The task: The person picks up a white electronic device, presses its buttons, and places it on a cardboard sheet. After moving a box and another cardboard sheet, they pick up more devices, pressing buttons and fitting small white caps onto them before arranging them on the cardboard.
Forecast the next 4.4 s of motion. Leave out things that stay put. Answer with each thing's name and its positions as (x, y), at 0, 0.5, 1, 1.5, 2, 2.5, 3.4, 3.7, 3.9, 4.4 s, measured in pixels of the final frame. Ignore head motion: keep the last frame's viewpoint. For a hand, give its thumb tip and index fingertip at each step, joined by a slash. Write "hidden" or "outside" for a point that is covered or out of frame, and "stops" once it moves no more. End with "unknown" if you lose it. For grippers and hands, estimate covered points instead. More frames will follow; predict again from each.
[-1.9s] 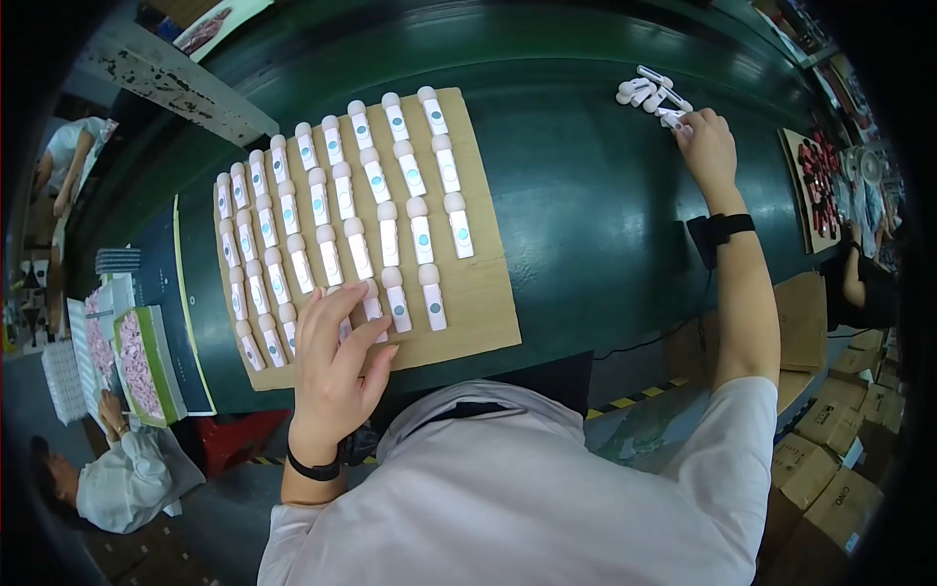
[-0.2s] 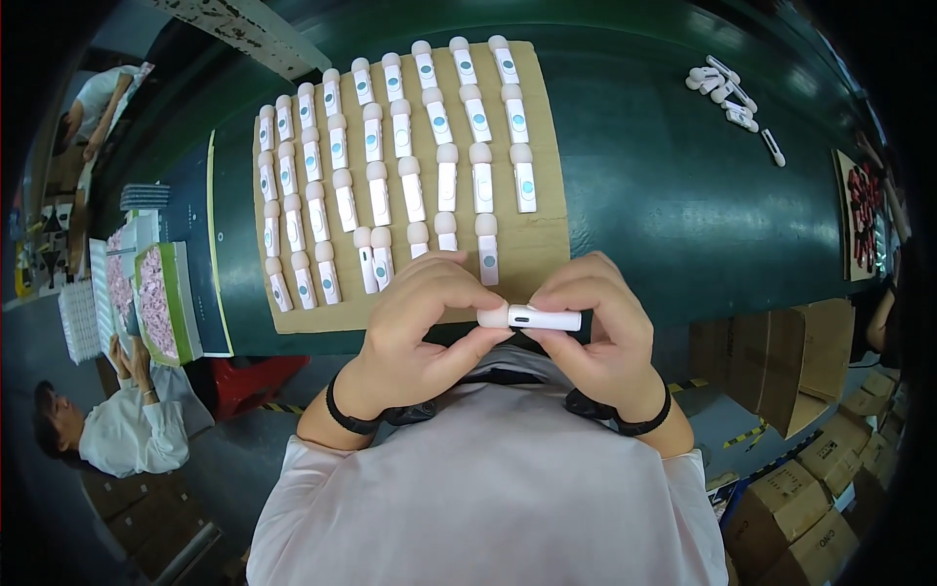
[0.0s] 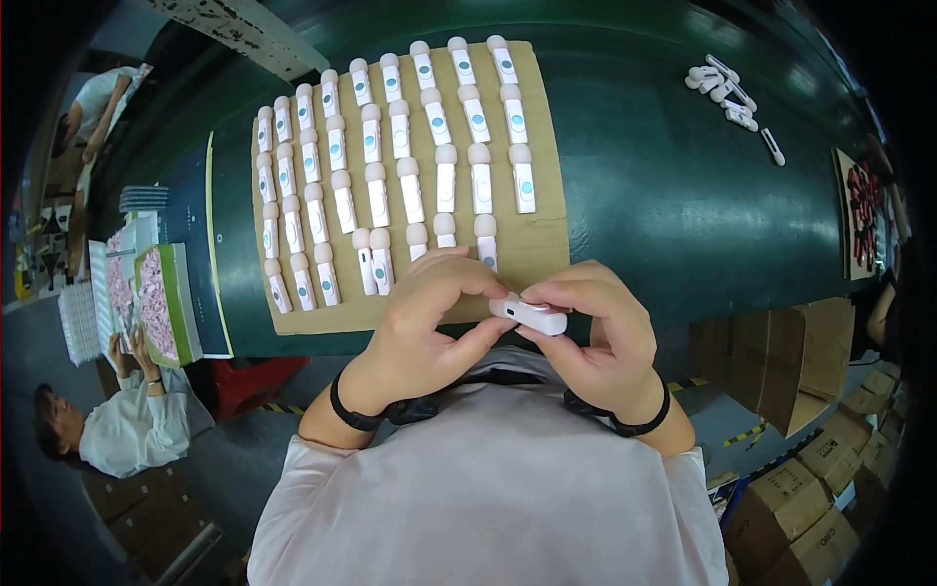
white mini wand device: (529, 314) (529, 264) (532, 242) (532, 256) stops
cardboard sheet with handwriting: hidden hidden hidden hidden hidden (834, 364) (818, 336) (825, 339) (835, 350) (889, 404)
left hand: (504, 320)/(500, 291) (487, 298)/(500, 253) (487, 302)/(507, 250) (492, 310)/(515, 271) (647, 357)/(689, 338) (647, 318)/(700, 266) (610, 326)/(660, 257) (611, 328)/(658, 261) (622, 327)/(664, 262) (668, 337)/(711, 269)
right hand: (529, 325)/(539, 295) (545, 304)/(540, 290) (539, 293)/(532, 274) (570, 315)/(576, 293) (730, 407)/(748, 399) (802, 420)/(813, 415) (833, 361)/(840, 363) (847, 369)/(850, 373) (857, 384)/(861, 384) unknown

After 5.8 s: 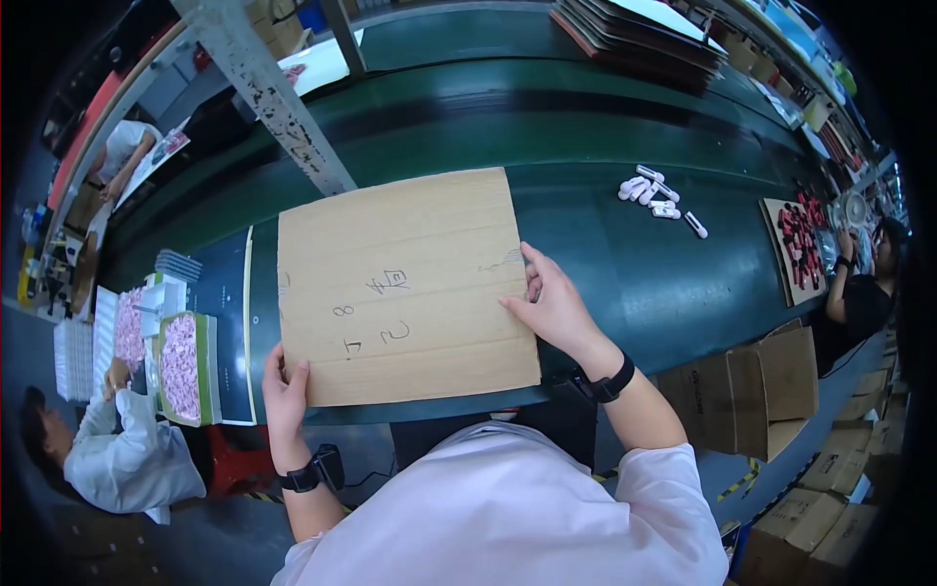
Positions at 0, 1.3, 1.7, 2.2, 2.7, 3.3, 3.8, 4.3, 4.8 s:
bunch of white wand devices: (650, 190) (641, 198) (593, 261) (601, 275) (610, 279) stops
white mini wand device: hidden hidden hidden hidden (581, 274) (529, 394) (512, 404) (514, 408) (507, 401)
left hand: (303, 364)/(288, 342) (279, 349)/(257, 323) (345, 328)/(332, 295) (386, 354)/(381, 325) (428, 376)/(427, 350) (499, 404)/(506, 380) (507, 415)/(506, 390) (513, 417)/(515, 395) (497, 408)/(506, 392)
right hand: (504, 302)/(523, 246) (625, 185)/(630, 173) (587, 268)/(588, 247) (584, 283)/(574, 261) (591, 285)/(593, 270) (532, 404)/(541, 382) (532, 410)/(543, 388) (530, 414)/(537, 399) (514, 424)/(517, 403)

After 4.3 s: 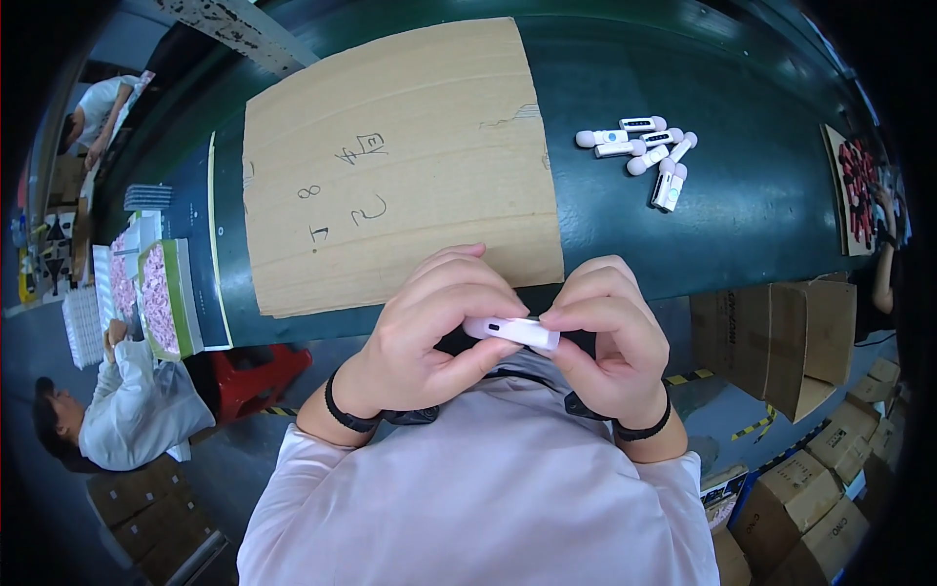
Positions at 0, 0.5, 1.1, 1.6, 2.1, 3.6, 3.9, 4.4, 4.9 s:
white mini wand device: (511, 331) (501, 321) (424, 314) (286, 318) (348, 295) (261, 114) (252, 115) stops
white mini wand device: (602, 138) (602, 138) (602, 138) (602, 138) (602, 138) (602, 138) (602, 138) (602, 138) (605, 116)
left hand: (511, 343)/(514, 312) (488, 328)/(498, 307) (426, 321)/(432, 317) (407, 366)/(386, 333) (373, 373)/(397, 341) (425, 282)/(394, 223) (398, 270)/(373, 222) (423, 269)/(406, 265) (449, 278)/(431, 268)
right hand: (536, 341)/(547, 321) (509, 356)/(514, 326) (446, 271)/(431, 249) (349, 268)/(342, 223) unknown

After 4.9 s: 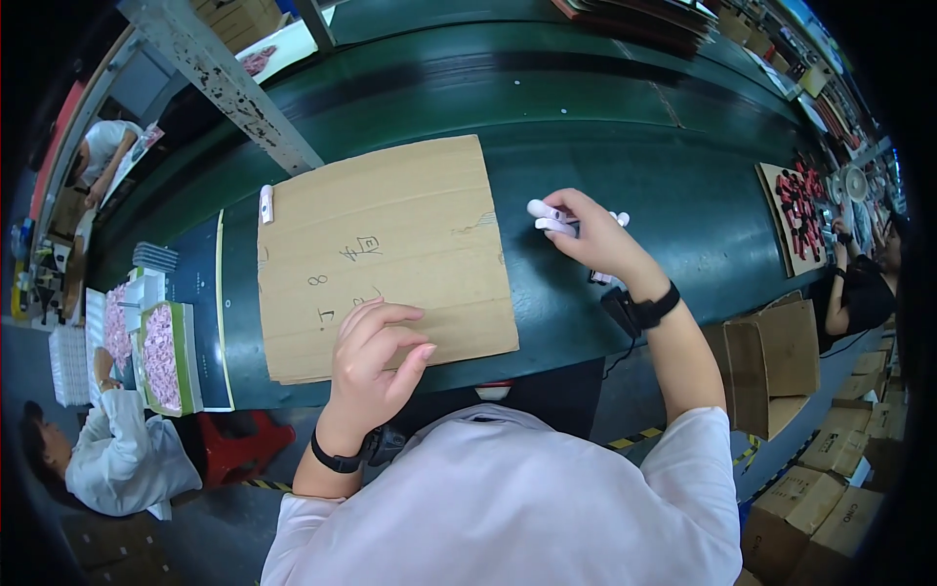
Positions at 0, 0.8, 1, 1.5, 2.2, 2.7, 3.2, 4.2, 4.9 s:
white mini wand device: (548, 211) (468, 342) (469, 349) (463, 361) (468, 355) (311, 263) (440, 362) (412, 355) (265, 220)
white mini wand device: (556, 227) (546, 347) (545, 352) (539, 366) (521, 366) (526, 326) (510, 366) (516, 384) (534, 371)
left hand: (431, 348)/(417, 341) (442, 358)/(438, 336) (444, 361)/(441, 339) (453, 371)/(449, 343) (452, 365)/(455, 342) (305, 274)/(298, 260) (421, 381)/(428, 354) (383, 375)/(386, 357) (259, 222)/(254, 214)
right hand: (555, 235)/(545, 213) (501, 366)/(496, 320) (490, 365)/(491, 330) (484, 370)/(491, 342) (472, 373)/(472, 347) (511, 340)/(508, 322) (452, 400)/(452, 348) (482, 405)/(480, 387) (525, 365)/(519, 358)

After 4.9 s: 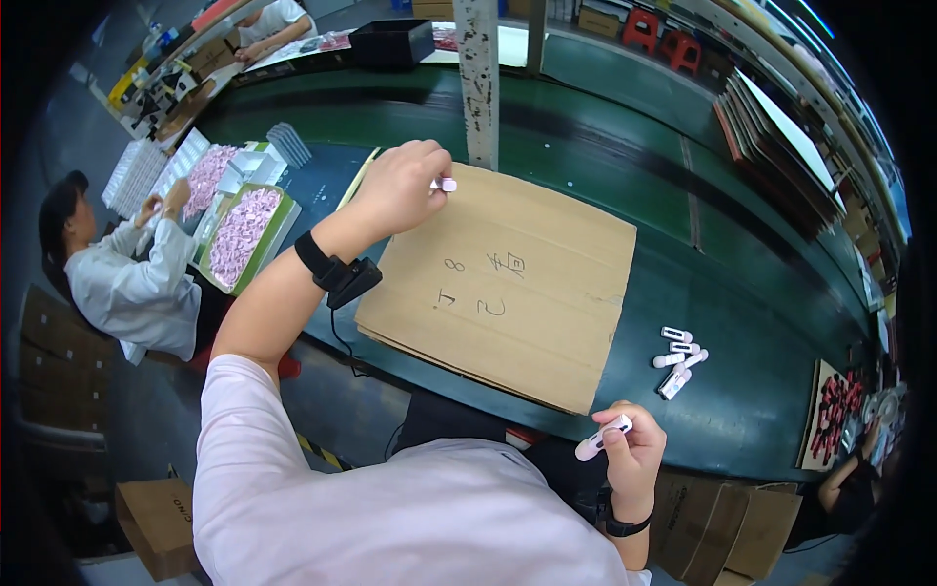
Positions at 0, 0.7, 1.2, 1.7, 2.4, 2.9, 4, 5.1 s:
white mini wand device: (442, 185) (601, 426) (708, 373) (788, 385) (608, 294) (477, 214) (448, 128) (448, 128)
white mini wand device: (603, 437) (671, 478) (753, 391) (800, 358) (660, 259) (493, 187) (459, 125) (403, 92)
left hand: (439, 183)/(440, 175) (591, 440)/(627, 429) (712, 367)/(728, 353) (797, 384)/(816, 366) (516, 291)/(522, 244) (433, 281)/(406, 238) (394, 140)/(414, 125) (380, 97)/(390, 59)
right hand: (602, 428)/(597, 421) (630, 469)/(650, 451) (725, 380)/(744, 362) (797, 354)/(780, 355) (628, 260)/(623, 254) (475, 189)/(484, 189) (462, 124)/(463, 112) (444, 138)/(458, 87)

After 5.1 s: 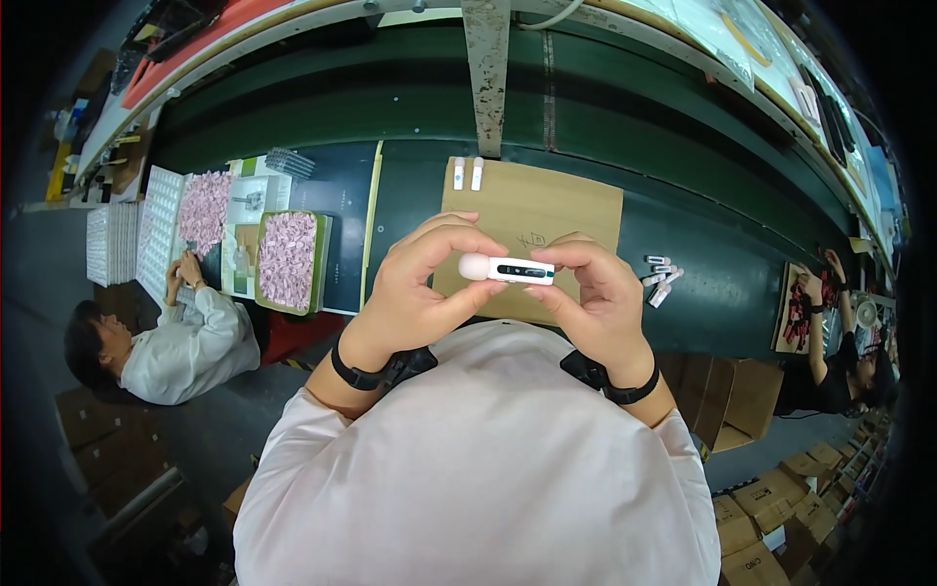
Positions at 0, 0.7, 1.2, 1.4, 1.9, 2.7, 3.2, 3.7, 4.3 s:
white mini wand device: (507, 270) (504, 259) (496, 254) (494, 253) (484, 239) (496, 235) (501, 228) stops
black button panel strip: (521, 271) (520, 258) (513, 261) (510, 260) (502, 245) (510, 242) (515, 239) (515, 237) (520, 157)
left hand: (499, 284)/(497, 254) (492, 275)/(486, 236) (483, 276)/(479, 224) (480, 274)/(475, 222) (479, 256)/(477, 207) (498, 249)/(497, 196) (494, 233)/(504, 174) (495, 216)/(513, 159) (486, 196)/(523, 166)
right hand: (533, 291)/(536, 258) (526, 290)/(534, 256) (520, 283)/(529, 251) (515, 282)/(526, 250) (510, 282)/(511, 241) (517, 242)/(510, 230) (522, 227)/(517, 220) (523, 232)/(525, 220) (541, 230)/(556, 175)

